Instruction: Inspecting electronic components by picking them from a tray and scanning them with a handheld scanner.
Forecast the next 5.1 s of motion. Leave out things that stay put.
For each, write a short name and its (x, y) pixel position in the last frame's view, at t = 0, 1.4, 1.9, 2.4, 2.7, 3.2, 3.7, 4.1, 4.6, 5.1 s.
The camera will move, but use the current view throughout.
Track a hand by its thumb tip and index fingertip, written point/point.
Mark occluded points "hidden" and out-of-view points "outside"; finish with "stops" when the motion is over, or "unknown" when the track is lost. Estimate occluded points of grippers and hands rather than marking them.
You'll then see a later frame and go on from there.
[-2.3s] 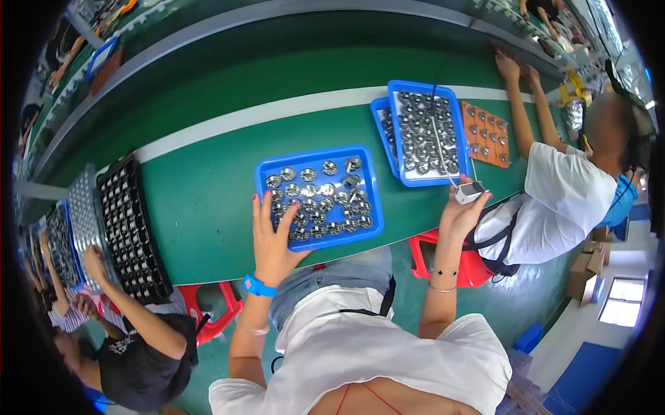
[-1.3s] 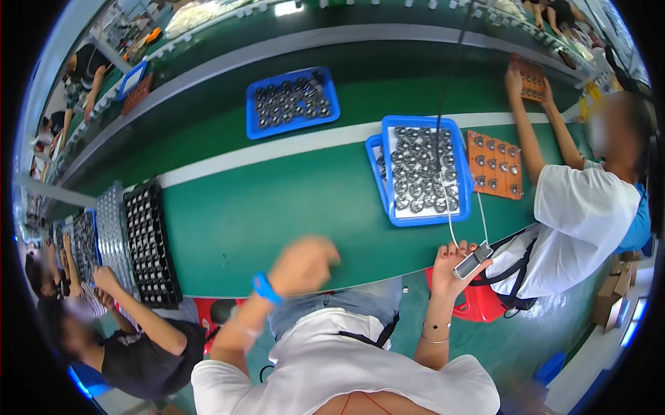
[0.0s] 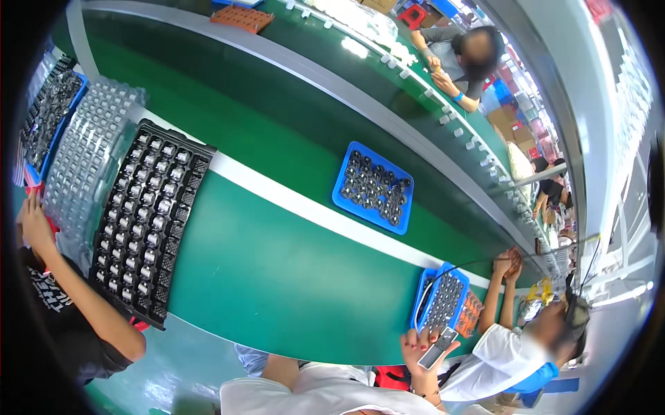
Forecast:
blue tray of components with white liner: (445, 301) (435, 296) (428, 310) (369, 319) (365, 325) (365, 331) (370, 340) (376, 334) stops
white and black corded handheld scanner: (437, 349) (427, 349) (437, 360) (421, 344) (415, 337) (423, 303) (417, 301) (416, 301) (413, 308) (383, 331)
left hand: (346, 294)/(347, 289) (436, 259)/(433, 244) (383, 273)/(390, 256) (303, 317)/(295, 299) (316, 338)/(304, 324) (338, 299)/(341, 284) (356, 303)/(359, 290) (335, 317)/(340, 305) (330, 313)/(337, 303) (360, 333)/(365, 327)
right hand: (463, 341)/(431, 341) (435, 353)/(428, 339) (447, 363)/(433, 352) (431, 346)/(418, 334) (421, 344)/(409, 324) (430, 308)/(419, 294) (419, 305)/(415, 291) (412, 306)/(410, 290) (413, 314)/(407, 297) (367, 339)/(382, 319)

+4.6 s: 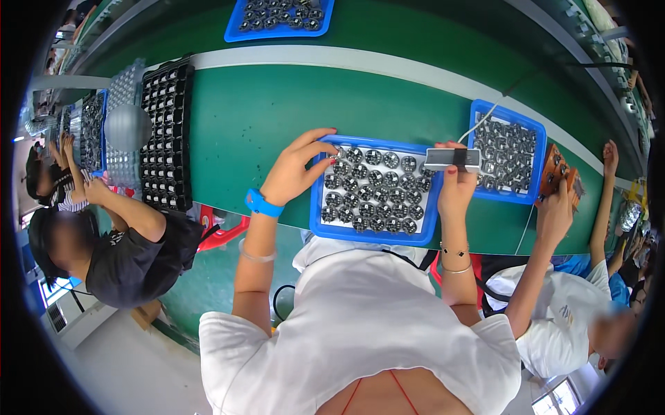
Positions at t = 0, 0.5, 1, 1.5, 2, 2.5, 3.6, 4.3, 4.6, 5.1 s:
white and black corded handheld scanner: (452, 159) (388, 187) (414, 176) (399, 178) (395, 178) (412, 172) (422, 175) (421, 181) (444, 176) (437, 182)
left hand: (330, 164)/(335, 151) (358, 189)/(360, 179) (336, 166)/(339, 150) (355, 172)/(358, 161) (367, 182)/(372, 160) (372, 171)/(374, 163) (374, 174)/(373, 166) (396, 182)/(395, 173) (390, 173)/(391, 167) (407, 181)/(409, 175)
right hand: (448, 166)/(447, 142) (369, 199)/(380, 166) (384, 192)/(405, 159) (378, 191)/(392, 160) (376, 192)/(390, 161) (396, 186)/(411, 159) (405, 188)/(420, 161) (408, 192)/(419, 165) (425, 188)/(442, 163) (425, 192)/(439, 166)

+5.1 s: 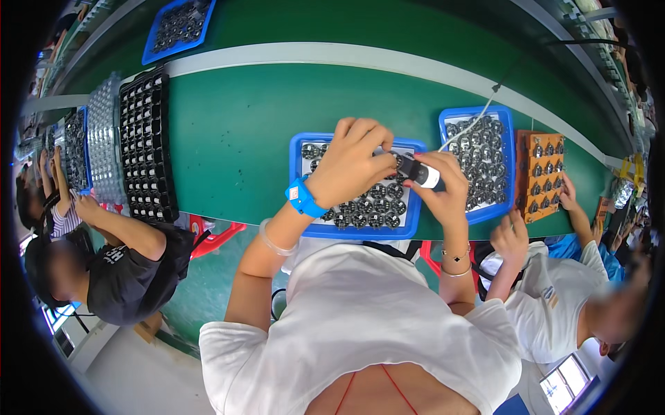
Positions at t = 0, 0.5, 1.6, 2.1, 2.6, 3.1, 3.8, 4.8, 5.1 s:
white and black corded handheld scanner: (418, 172) (448, 167) (457, 173) (432, 192) (457, 191) (421, 207) (438, 221) (423, 238) (418, 236)
left hand: (387, 174)/(388, 167) (389, 167)/(386, 159) (404, 170)/(399, 165) (406, 195)/(405, 188) (400, 188)/(398, 183) (395, 206)/(393, 201) (399, 214)/(401, 205) (387, 231)/(388, 224) (394, 236)/(393, 231)
right hand: (406, 183)/(418, 156) (430, 179)/(447, 153) (443, 183)/(463, 159) (419, 202)/(433, 179) (443, 202)/(462, 178) (412, 216)/(424, 196) (423, 228)/(440, 206) (409, 245)/(422, 226) (406, 245)/(421, 226)

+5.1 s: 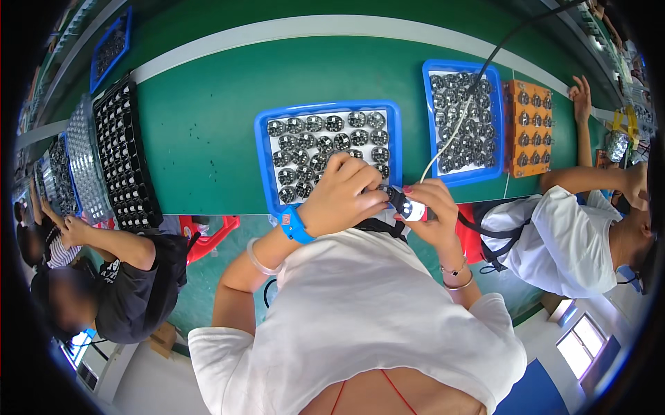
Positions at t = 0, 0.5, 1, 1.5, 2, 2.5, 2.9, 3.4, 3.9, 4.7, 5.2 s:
white and black corded handheld scanner: (405, 204) (400, 204) (388, 206) (408, 190) (389, 191) (409, 169) (388, 171) (413, 154) (392, 152) (382, 155) (372, 154)
left hand: (379, 207)/(377, 203) (358, 208)/(357, 196) (361, 210)/(362, 204) (363, 201)/(358, 193) (364, 193)/(365, 186) (362, 181)/(361, 174) (362, 177)/(359, 172) (366, 166)/(363, 158) (367, 158)/(367, 152) (338, 156)/(338, 146) (336, 158)/(336, 152)
right hand: (394, 216)/(407, 193) (389, 215)/(398, 191) (380, 217)/(384, 195) (394, 203)/(406, 176) (387, 199)/(387, 177) (395, 182)/(409, 153) (381, 185)/(386, 157) (399, 168)/(415, 136) (388, 167)/(389, 138) (373, 169)/(377, 140) (369, 166)/(368, 139)

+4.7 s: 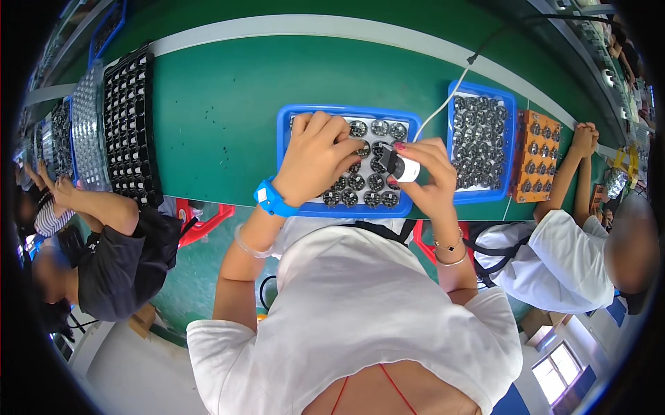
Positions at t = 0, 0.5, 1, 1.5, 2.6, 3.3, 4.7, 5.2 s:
white and black corded handheld scanner: (400, 165) (391, 163) (415, 155) (391, 183) (411, 184) hidden (405, 188) (398, 197)
left hand: (356, 159)/(358, 150) (354, 161)/(356, 155) (356, 160)/(356, 153) (355, 185)/(356, 172) (361, 176)/(362, 169) (361, 200)/(363, 189) (358, 200)/(358, 189) (371, 208)/(373, 184)
right hand: (389, 177)/(399, 150) (386, 174)/(391, 148) (399, 173)/(413, 143) (386, 193)/(389, 168) (401, 195)/(415, 166) unknown

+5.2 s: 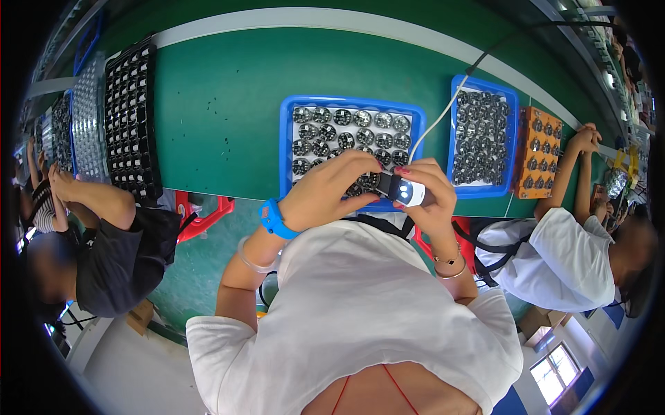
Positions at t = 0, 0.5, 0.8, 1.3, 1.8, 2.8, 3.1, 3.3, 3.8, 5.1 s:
white and black corded handheld scanner: (401, 190) (433, 173) (409, 197) (385, 207) (404, 194) (397, 190) (381, 195) (375, 195) (398, 176) (399, 157)
left hand: (374, 201)/(377, 176) (358, 188)/(358, 181) (359, 195)/(360, 183) (358, 210)/(360, 202) (350, 210)/(353, 200) (338, 209)/(335, 198) (348, 194)/(346, 185) (349, 197)/(351, 188) (347, 190)/(344, 179) (341, 183)/(341, 172)
right hand: (391, 202)/(399, 172) (426, 190)/(436, 157) (397, 210)/(410, 182) (379, 217)/(384, 196) (395, 209)/(405, 180) (387, 205)/(396, 177) (377, 204)/(379, 180) (376, 203)/(374, 181) (389, 191)/(399, 159) (385, 179)/(394, 145)

